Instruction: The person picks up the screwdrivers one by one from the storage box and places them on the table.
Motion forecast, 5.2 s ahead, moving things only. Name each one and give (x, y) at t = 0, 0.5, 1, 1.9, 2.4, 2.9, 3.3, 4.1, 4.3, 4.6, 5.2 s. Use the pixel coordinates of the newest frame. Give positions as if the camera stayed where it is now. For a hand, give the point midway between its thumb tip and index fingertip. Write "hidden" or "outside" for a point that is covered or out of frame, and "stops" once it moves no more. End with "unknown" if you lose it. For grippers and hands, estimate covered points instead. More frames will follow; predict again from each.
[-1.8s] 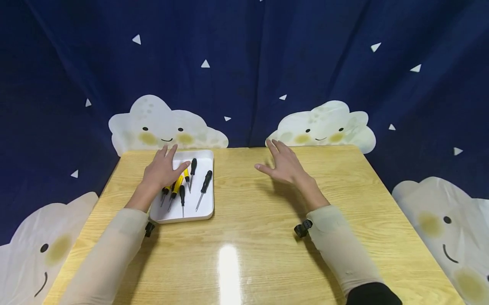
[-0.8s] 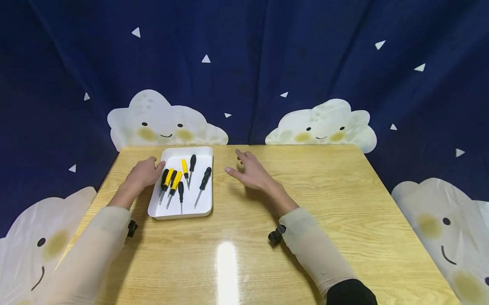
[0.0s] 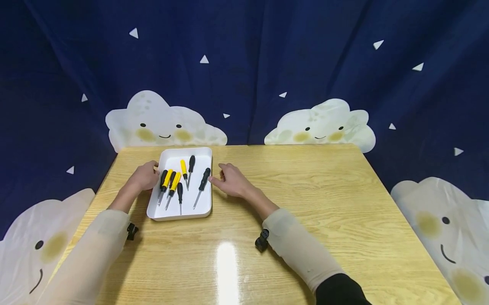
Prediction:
white plastic storage tray: (182, 183) (183, 183) (184, 183) (209, 180) (226, 179) (238, 182) (243, 184) stops
left hand: (161, 169) (161, 170) (161, 173) (183, 168) (199, 166) (212, 170) (218, 171) (219, 169) (219, 169) (220, 168) (218, 161)
right hand: (217, 173) (210, 183) (215, 183) (238, 173) (253, 174) (266, 177) (271, 180) (272, 180) (272, 180) (272, 179) (272, 171)

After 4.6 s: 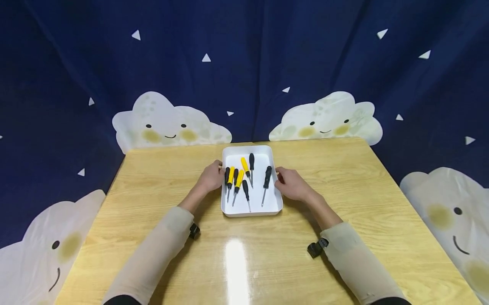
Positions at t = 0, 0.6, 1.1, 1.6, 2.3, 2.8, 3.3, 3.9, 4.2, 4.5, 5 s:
yellow-handled screwdriver: (238, 183) (238, 183) (238, 183) (238, 183) (228, 186) (231, 186) (233, 186) (233, 186) (234, 185) (234, 180) (236, 176)
right hand: (277, 176) (277, 167) (263, 162) (247, 169) (238, 178) (239, 180) (241, 179) (240, 178) (242, 176) (242, 176) (246, 171)

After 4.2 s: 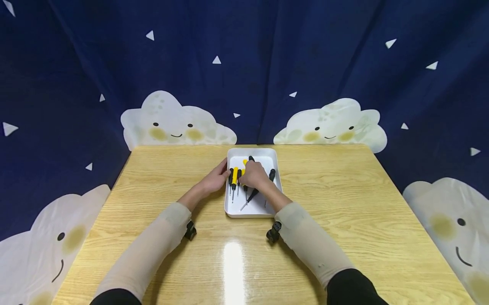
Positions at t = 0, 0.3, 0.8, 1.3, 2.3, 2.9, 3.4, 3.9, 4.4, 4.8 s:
yellow-handled screwdriver: (244, 184) (244, 179) (247, 176) (253, 174) (268, 170) (273, 168) (279, 166) (284, 167) (285, 172) (285, 175)
right hand: (246, 178) (246, 177) (250, 172) (256, 170) (271, 166) (276, 165) (282, 163) (287, 163) (288, 168) (288, 172)

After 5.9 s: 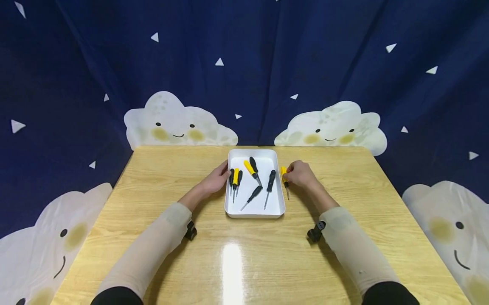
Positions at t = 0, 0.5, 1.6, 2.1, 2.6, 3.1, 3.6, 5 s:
right hand: (288, 177) (289, 171) (276, 162) (266, 163) (259, 164) (253, 169) (248, 172) (243, 179)

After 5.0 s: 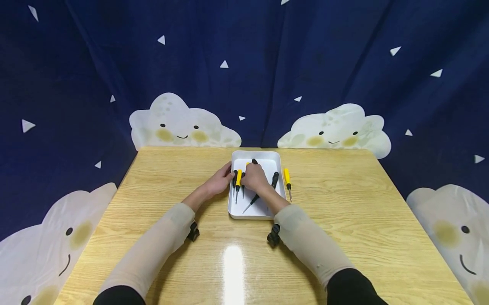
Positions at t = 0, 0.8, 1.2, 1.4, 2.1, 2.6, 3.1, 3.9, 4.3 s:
small black screwdriver: (243, 181) (244, 181) (245, 179) (245, 178) (247, 178) (248, 176) (253, 173) (263, 168) (267, 165)
right hand: (246, 180) (247, 182) (248, 180) (248, 179) (249, 176) (251, 174) (256, 172) (265, 167) (270, 164)

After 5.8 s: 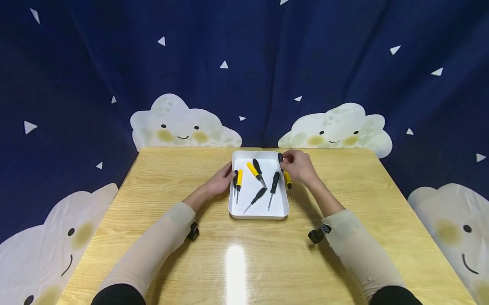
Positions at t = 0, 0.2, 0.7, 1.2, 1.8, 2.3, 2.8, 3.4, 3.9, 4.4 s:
small black screwdriver: (281, 163) (284, 162) (290, 164) (294, 168) (295, 174) (295, 178) stops
right hand: (284, 161) (287, 160) (293, 163) (296, 167) (297, 172) (297, 177) (297, 178) (298, 174) (293, 167) (282, 164)

